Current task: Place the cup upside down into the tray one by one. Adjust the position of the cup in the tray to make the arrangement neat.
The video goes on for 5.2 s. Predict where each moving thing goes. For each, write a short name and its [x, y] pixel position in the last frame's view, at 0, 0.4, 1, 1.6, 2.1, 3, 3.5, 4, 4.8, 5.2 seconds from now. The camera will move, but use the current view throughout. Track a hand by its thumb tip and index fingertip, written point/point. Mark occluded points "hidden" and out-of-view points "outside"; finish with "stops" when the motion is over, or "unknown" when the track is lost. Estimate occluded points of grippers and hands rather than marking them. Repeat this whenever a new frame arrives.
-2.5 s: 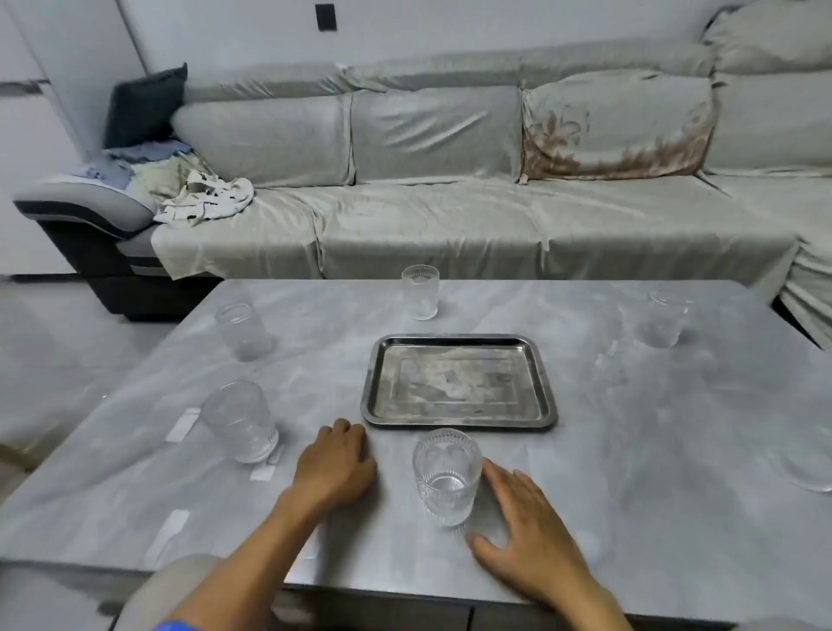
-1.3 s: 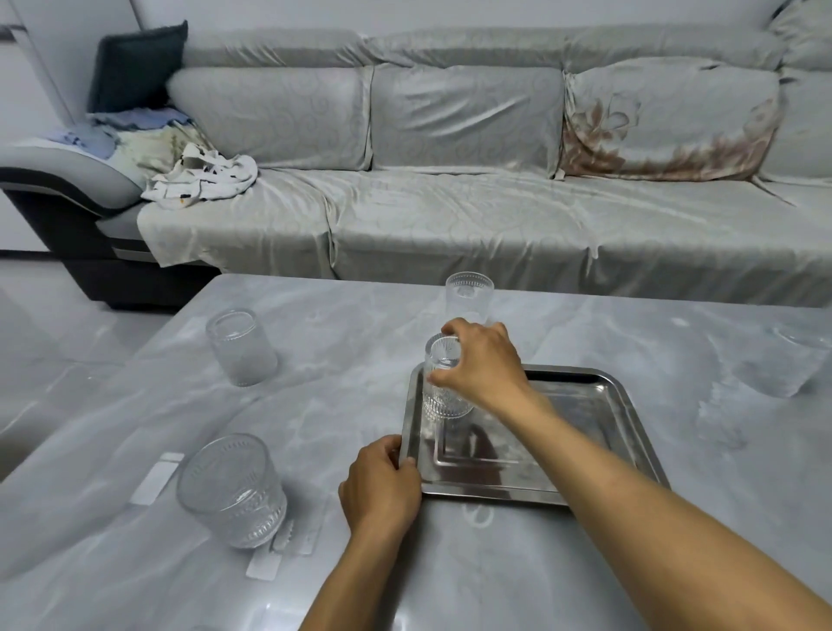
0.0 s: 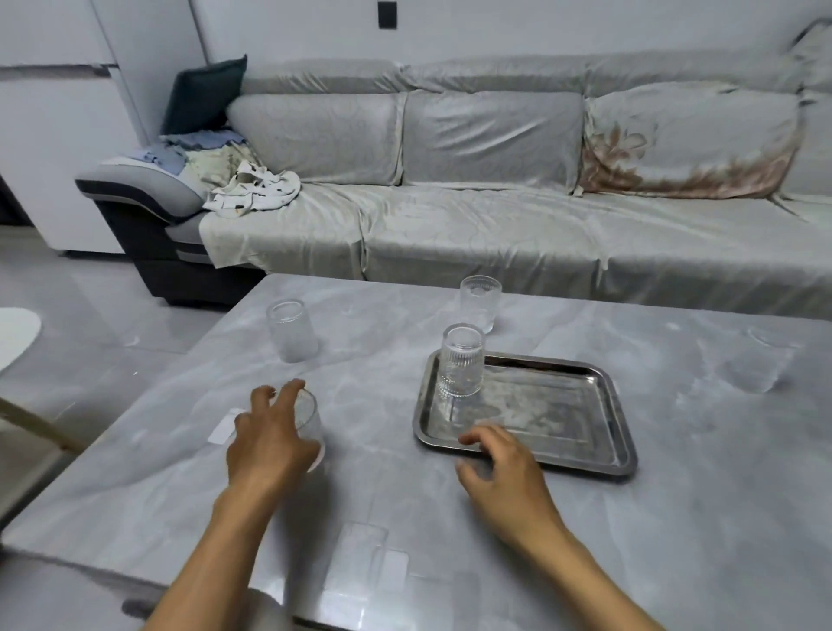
clear ribbed glass cup: [299, 429] [463, 393] [520, 362] [511, 362] stops
clear ribbed glass cup: [293, 330] [293, 330] [293, 330] [293, 330] [295, 330] [572, 373] [560, 370] stops
clear ribbed glass cup: outside outside outside outside outside outside hidden hidden outside [509, 392]
left hand: [316, 447]/[299, 387] [488, 431]/[449, 360] [422, 422]/[429, 415] [374, 384]/[371, 369] [313, 315]/[274, 306] [512, 373]/[491, 338] [436, 405]/[444, 405] [432, 399]/[432, 381] [594, 462]/[594, 431] [522, 410]/[486, 364]
right hand: [461, 465]/[459, 445] [484, 398]/[451, 411] [496, 373]/[531, 349] [444, 425]/[453, 405] [384, 487]/[395, 481] [545, 391]/[594, 351] [539, 384]/[574, 347] [555, 402]/[591, 361] outside [535, 401]/[534, 402]

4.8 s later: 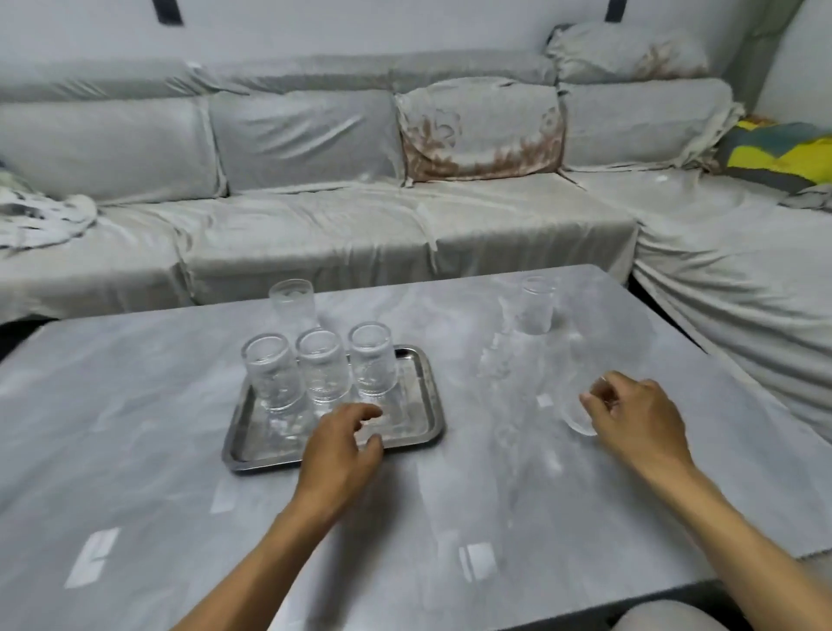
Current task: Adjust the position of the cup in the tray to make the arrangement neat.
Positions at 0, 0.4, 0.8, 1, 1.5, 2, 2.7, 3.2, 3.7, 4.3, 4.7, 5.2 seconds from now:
clear ribbed glass cup: [588, 406] [278, 396] [248, 414] [261, 414] stops
clear ribbed glass cup: [294, 306] [294, 306] [294, 306] [294, 306] [294, 306] [297, 307] [341, 346] [321, 404] stops
left hand: [383, 439]/[383, 409] [281, 414]/[251, 375] [271, 415]/[243, 371] [278, 412]/[253, 367] [248, 329]/[242, 312] [284, 309]/[293, 308] [259, 370]/[259, 351] [229, 454]/[239, 438] [230, 456]/[239, 442] [303, 348]/[302, 320] [390, 325]/[392, 301] [311, 330]/[317, 309]
right hand: [576, 393]/[585, 406] [306, 399]/[300, 401] [328, 463]/[321, 451] [332, 461]/[322, 450] [317, 426]/[313, 414] [317, 425]/[314, 416] [318, 344]/[349, 332] [299, 421]/[317, 360] [297, 423]/[318, 363] [432, 338]/[444, 315] [525, 311]/[536, 265] [492, 312]/[516, 286]

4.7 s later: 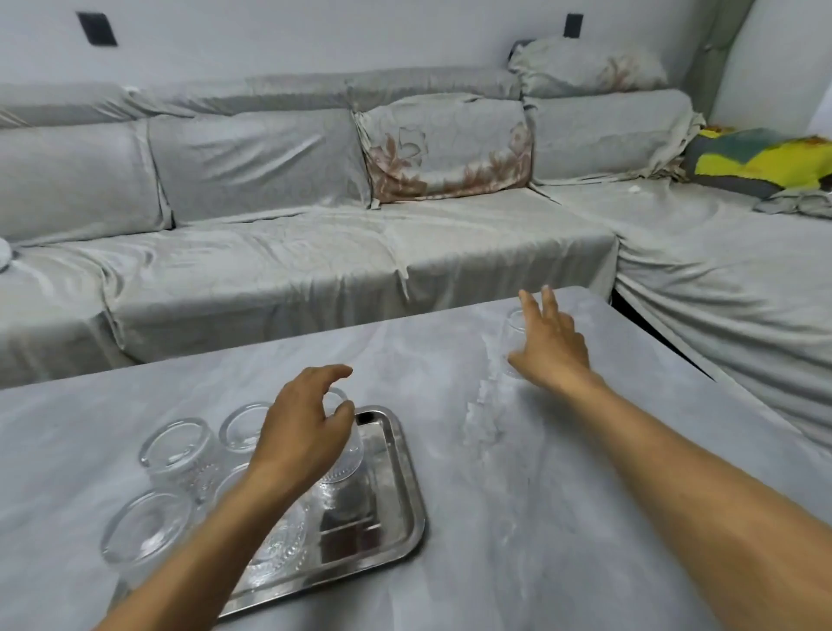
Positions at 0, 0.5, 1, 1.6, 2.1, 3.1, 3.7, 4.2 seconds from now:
clear ribbed glass cup: [159, 543] [159, 543] [161, 551] [165, 546] [180, 536] [162, 543] stops
clear ribbed glass cup: [525, 341] [511, 360] [347, 486] [322, 502] [329, 495] stops
left hand: [347, 398]/[349, 363] [229, 423]/[238, 391] [150, 566]/[128, 497] [170, 567]/[133, 489] [191, 587]/[156, 521] outside/[229, 579] [213, 626]/[241, 566] [119, 415]/[174, 440]
right hand: [516, 355]/[525, 299] [478, 367]/[506, 332] [320, 500]/[338, 436] [298, 523]/[314, 452] [311, 545]/[347, 438] outside/[246, 570] [291, 564]/[291, 555] [364, 362]/[346, 395]

